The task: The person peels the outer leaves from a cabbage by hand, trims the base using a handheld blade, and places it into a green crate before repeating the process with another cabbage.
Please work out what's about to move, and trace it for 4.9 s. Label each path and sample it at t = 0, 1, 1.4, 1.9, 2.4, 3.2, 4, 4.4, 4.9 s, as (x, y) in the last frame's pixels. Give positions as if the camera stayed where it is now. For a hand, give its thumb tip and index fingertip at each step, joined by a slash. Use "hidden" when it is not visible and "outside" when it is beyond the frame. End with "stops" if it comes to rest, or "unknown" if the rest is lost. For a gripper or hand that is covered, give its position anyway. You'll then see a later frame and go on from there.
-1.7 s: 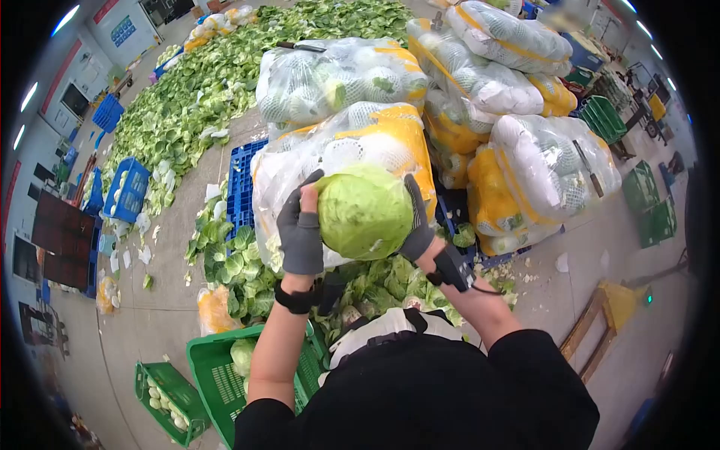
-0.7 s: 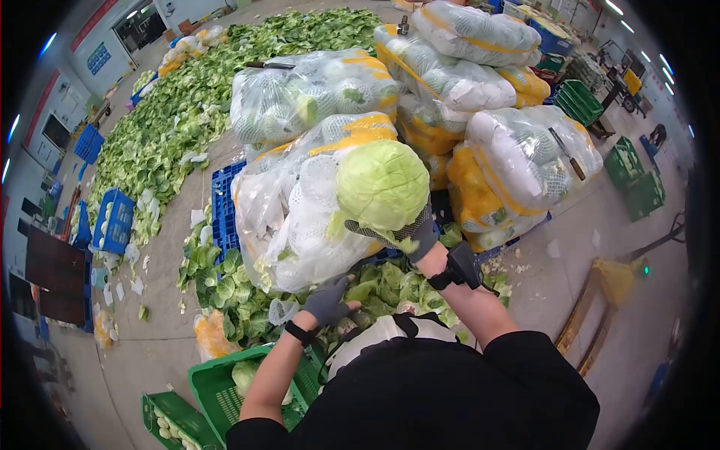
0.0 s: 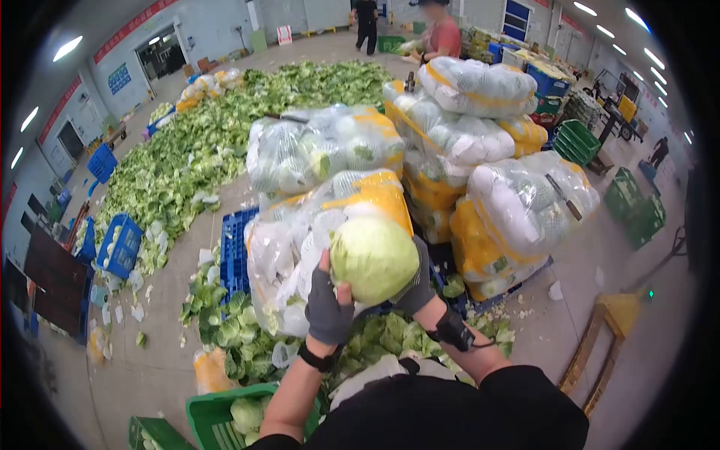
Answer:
pale green cabbage: (374, 259) (376, 295) (379, 298) (316, 312) (378, 300) (435, 254) (430, 250) (445, 256) (427, 241)
left hand: (350, 282)/(326, 251) (353, 318)/(333, 289) (257, 294)/(264, 286) (298, 310)/(320, 294) (350, 267)/(355, 267) (415, 278)/(400, 255) (409, 265)/(390, 236) (425, 292)/(432, 286) (446, 290)/(410, 223)
right hand: (415, 239)/(383, 232) (376, 287)/(355, 274) (389, 273)/(361, 273) (385, 272)/(364, 271) (398, 270)/(368, 275) (441, 255)/(422, 241) (469, 244)/(441, 228) unknown

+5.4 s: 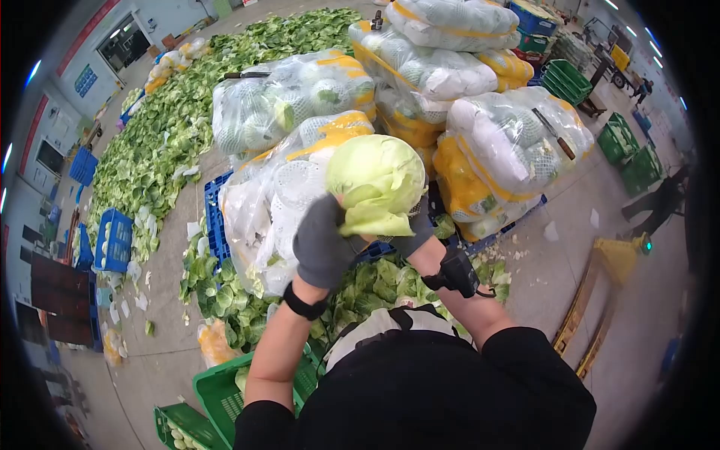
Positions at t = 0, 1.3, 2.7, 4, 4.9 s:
pale green cabbage: (376, 180) (333, 210) (422, 210) (511, 149) (510, 150)
knife with wooden handle: (554, 134) (554, 134) (554, 134) (532, 149) (530, 138)
left hand: (377, 232)/(346, 204) (284, 251)/(255, 213) (410, 202)/(427, 199) (538, 150)/(516, 126) (533, 152)/(515, 125)
right hand: (410, 173)/(373, 168) (366, 195)/(327, 189) (477, 197)/(463, 208) (539, 174)/(540, 169) (538, 164)/(537, 161)

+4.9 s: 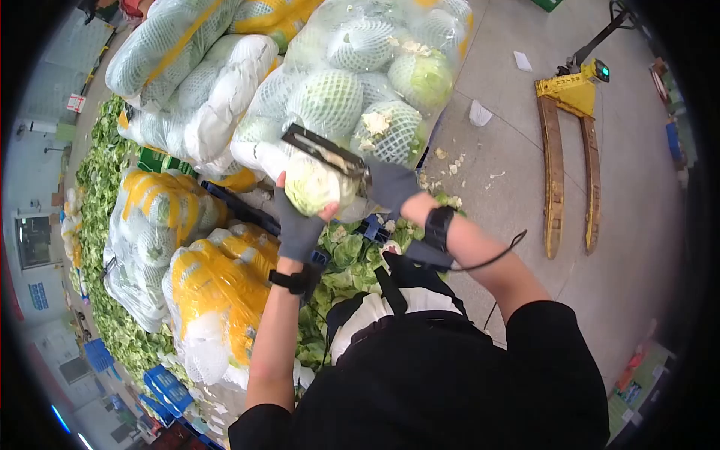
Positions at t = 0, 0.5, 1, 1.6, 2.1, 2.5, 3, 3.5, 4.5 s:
pale green cabbage: (319, 182) (316, 178) (309, 185) (301, 189) (292, 262) (302, 411) (297, 448) (297, 448) hidden
knife with wooden handle: (331, 153) (324, 145) (291, 158) (315, 85) (337, 113) (337, 113) (337, 113) hidden hidden
clear and yellow plastic sack of cabbages: (223, 304) (223, 304) (223, 304) (223, 304) (223, 304) (223, 304) (223, 304) (224, 327) (231, 314)
left hand: (335, 203)/(287, 169) (326, 196)/(280, 172) (314, 199)/(279, 179) (282, 208)/(269, 190) (262, 283)/(279, 257) (300, 443)/(288, 427) (240, 381)/(238, 376) (218, 366)/(202, 366) (223, 338)/(226, 333)
right hand: (367, 182)/(367, 167) (355, 178)/(359, 169) (340, 163)/(336, 151) (359, 108)/(360, 97) (262, 253)/(254, 244) (248, 355)/(246, 351) (231, 364)/(215, 363) (209, 336)/(210, 332) (218, 319)/(218, 313)

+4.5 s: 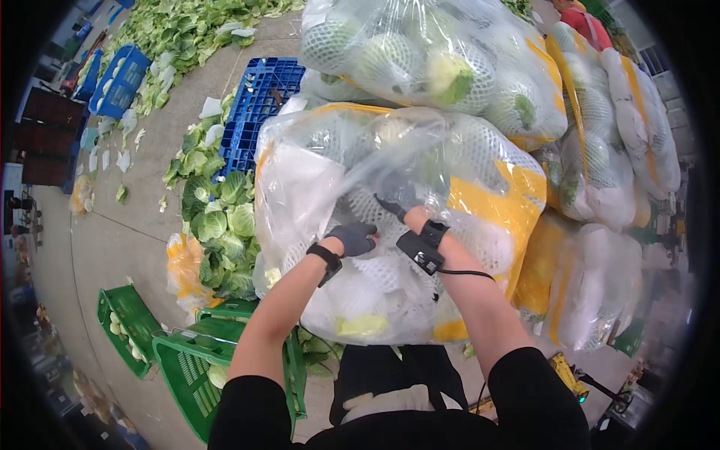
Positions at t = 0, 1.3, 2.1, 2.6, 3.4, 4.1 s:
dark green leafy cabbage: hidden (327, 204) (288, 172) (345, 209) (437, 281) (342, 329)
white foam net sleeve: hidden (329, 200) (296, 165) (357, 198) (439, 235) (368, 313)
left hand: (371, 231)/(370, 226) (313, 209)/(309, 195) (287, 172)/(274, 162) (333, 243)/(336, 206) (380, 282)/(376, 258) (293, 378)/(322, 333)
right hand: (374, 195)/(376, 189) (345, 208)/(345, 201) (321, 199)/(327, 187) (371, 211)/(384, 182) (489, 310)/(455, 296) (428, 315)/(413, 279)

